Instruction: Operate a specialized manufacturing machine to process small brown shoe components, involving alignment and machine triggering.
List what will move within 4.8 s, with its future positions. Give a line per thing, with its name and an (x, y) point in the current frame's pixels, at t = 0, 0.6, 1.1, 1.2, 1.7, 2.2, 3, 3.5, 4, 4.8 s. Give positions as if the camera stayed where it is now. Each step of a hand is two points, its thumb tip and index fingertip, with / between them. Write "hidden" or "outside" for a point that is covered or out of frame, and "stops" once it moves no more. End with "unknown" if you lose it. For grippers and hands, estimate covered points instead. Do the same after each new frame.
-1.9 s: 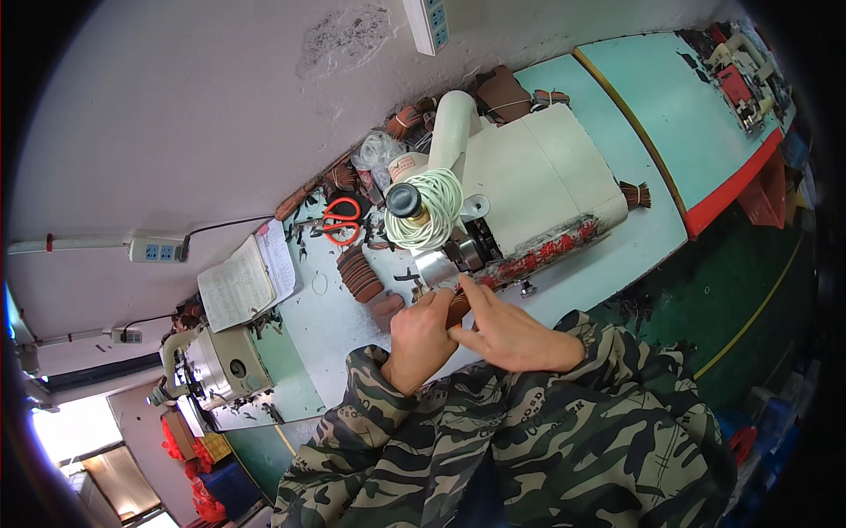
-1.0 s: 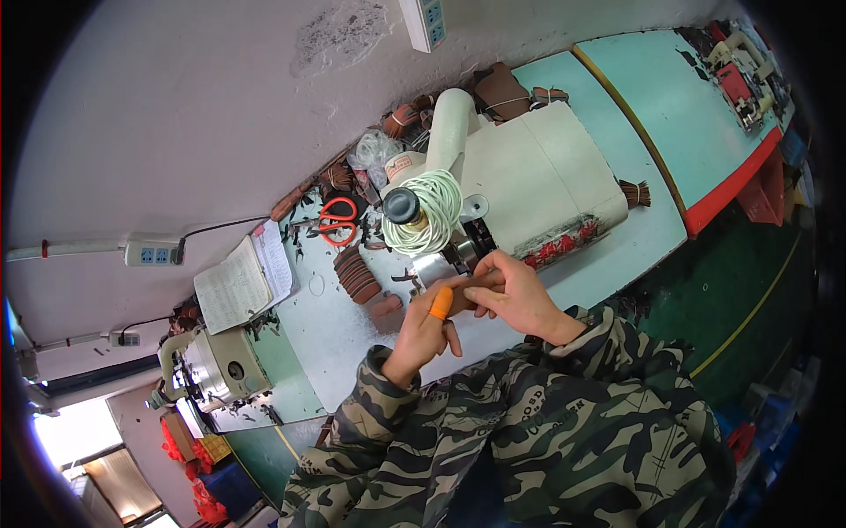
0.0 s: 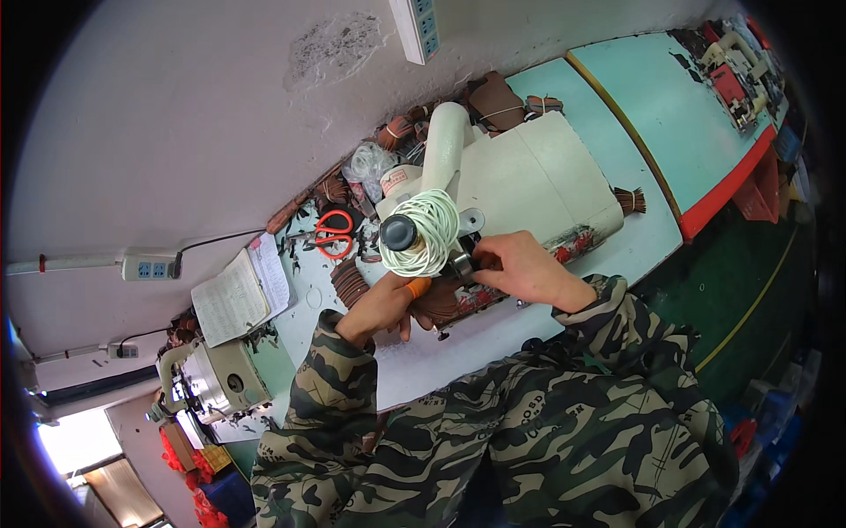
stack of brown shoe pieces: (438, 300) (451, 296) (467, 322) (448, 333) (433, 358) (506, 401) (440, 294) (475, 318) (497, 390) (433, 303)
black round adjustment knob: (398, 232) (398, 232) (398, 232) (398, 232) (421, 216) (421, 219) (399, 230) stops
left hand: (430, 275)/(440, 286) (438, 269)/(448, 273) (452, 310)/(456, 309) (458, 344)/(455, 328) (440, 371)/(442, 355) (493, 397)/(501, 390) (434, 270)/(444, 274) (462, 309)/(476, 313) (491, 383)/(496, 378) (431, 284)/(433, 296)
right hand: (483, 273)/(484, 260) (479, 275)/(482, 260) (484, 283)/(487, 269) (496, 276)/(498, 259) (428, 243)/(407, 206) (417, 241)/(448, 209) (487, 268)/(487, 258) (494, 322)/(491, 308) (434, 251)/(418, 203) (486, 269)/(486, 259)

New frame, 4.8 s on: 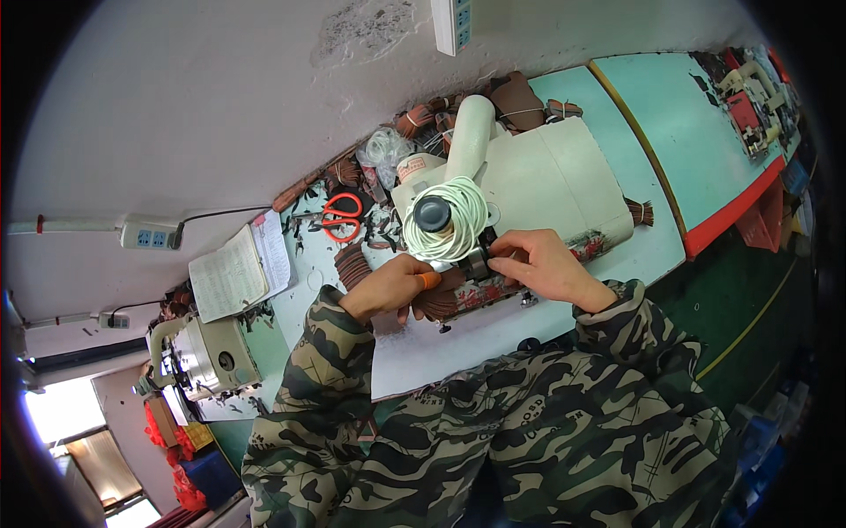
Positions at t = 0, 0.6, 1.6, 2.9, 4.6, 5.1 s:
stack of brown shoe pieces: (438, 296) (472, 301) hidden (449, 292) (442, 294) (497, 280)
left hand: (438, 277)/(438, 289) (461, 294)/(470, 296) (454, 327)/(456, 328) (448, 270)/(450, 263) (435, 285)/(445, 282) (431, 276)/(445, 272)
right hand: (495, 266)/(495, 256) (493, 296)/(493, 286) (425, 270)/(444, 231) (491, 269)/(492, 260) (504, 270)/(501, 260) (508, 277)/(502, 264)

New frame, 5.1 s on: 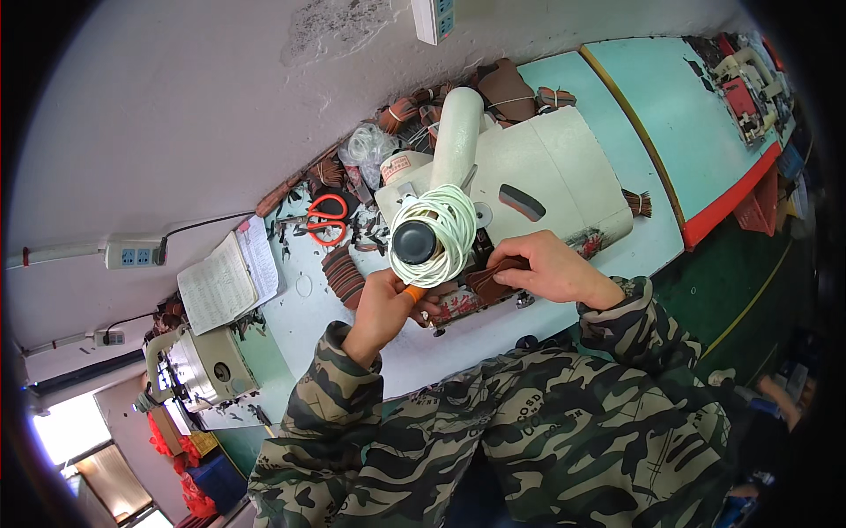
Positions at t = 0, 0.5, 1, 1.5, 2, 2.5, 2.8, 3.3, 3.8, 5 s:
stack of brown shoe pieces: (492, 282) (546, 290) (548, 225) (551, 239) (540, 269) (406, 312) (446, 330) (411, 217) (424, 199) (432, 301)
left hand: (422, 280)/(436, 274) (515, 306)/(519, 279) (541, 264)/(546, 250) (536, 266)/(546, 244) (536, 255)/(531, 226) (425, 302)/(428, 306) (452, 304)/(465, 314) (417, 207)/(407, 191) (425, 205)/(407, 191) (454, 296)/(450, 293)
right hand: (502, 280)/(496, 265) (565, 303)/(559, 294) (557, 236)/(559, 216) (566, 260)/(565, 235) (533, 276)/(534, 261) (469, 214)/(472, 206) (474, 340)/(465, 333) (464, 314)/(444, 283) (469, 312)/(452, 281) (453, 327)/(459, 326)

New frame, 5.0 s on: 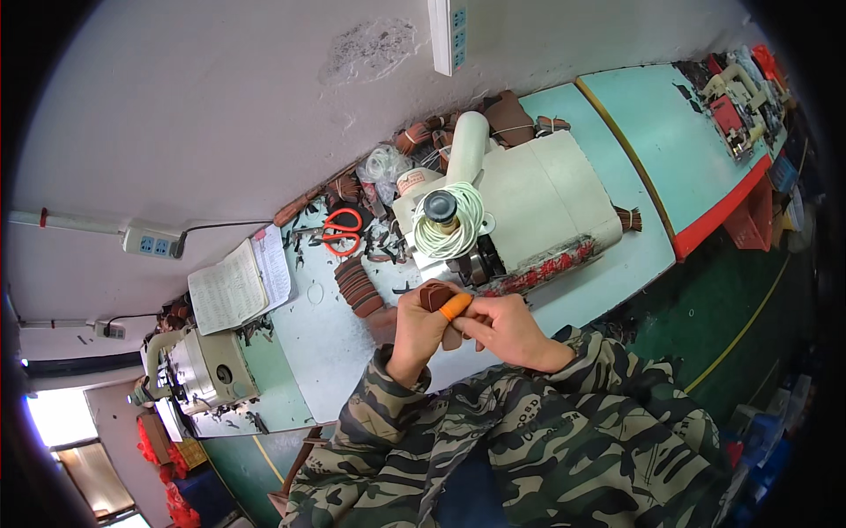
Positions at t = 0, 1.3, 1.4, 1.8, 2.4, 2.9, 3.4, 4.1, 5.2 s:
stack of brown shoe pieces: (440, 301) (546, 224) (544, 225) (455, 326) (477, 303) (463, 312) (433, 307) (437, 303) (491, 392)
brown shoe piece with grey edge: hidden hidden hidden hidden hidden hidden hidden (481, 280) (521, 201)
left hand: (461, 297)/(457, 295) (539, 245)/(521, 186) (543, 242)/(516, 191) (477, 321)/(469, 324) (474, 317)/(475, 298) (437, 294)/(462, 301) (419, 290)/(430, 310) (433, 285)/(443, 291) (489, 379)/(494, 390)
right hand: (459, 325)/(465, 326) (552, 242)/(555, 219) (551, 246)/(555, 223) (500, 286)/(502, 269) (482, 311)/(480, 296) (476, 298)/(482, 298) (485, 279)/(489, 270) (496, 276)/(495, 269) (522, 212)/(519, 179)

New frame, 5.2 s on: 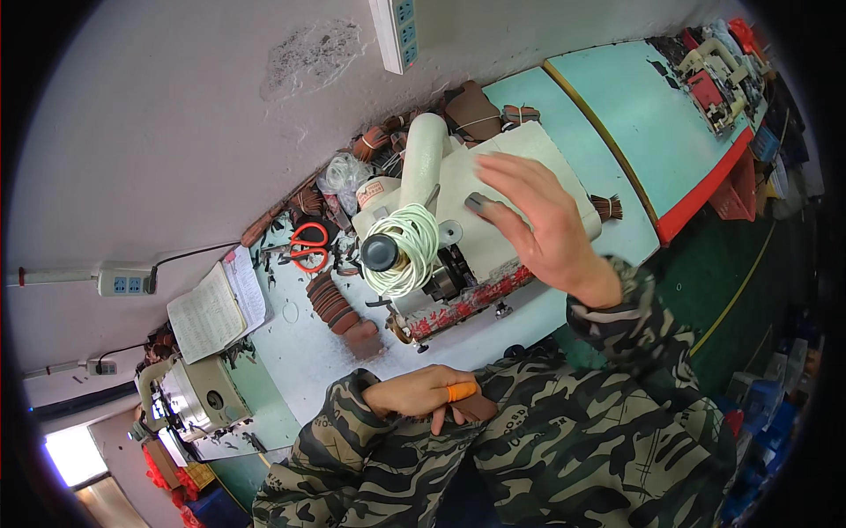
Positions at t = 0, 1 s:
stack of brown shoe pieces: (473, 403) (413, 318)
left hand: (470, 391)/(477, 400) (399, 308)/(412, 314)
right hand: (484, 223)/(476, 187) (466, 287)/(466, 276)

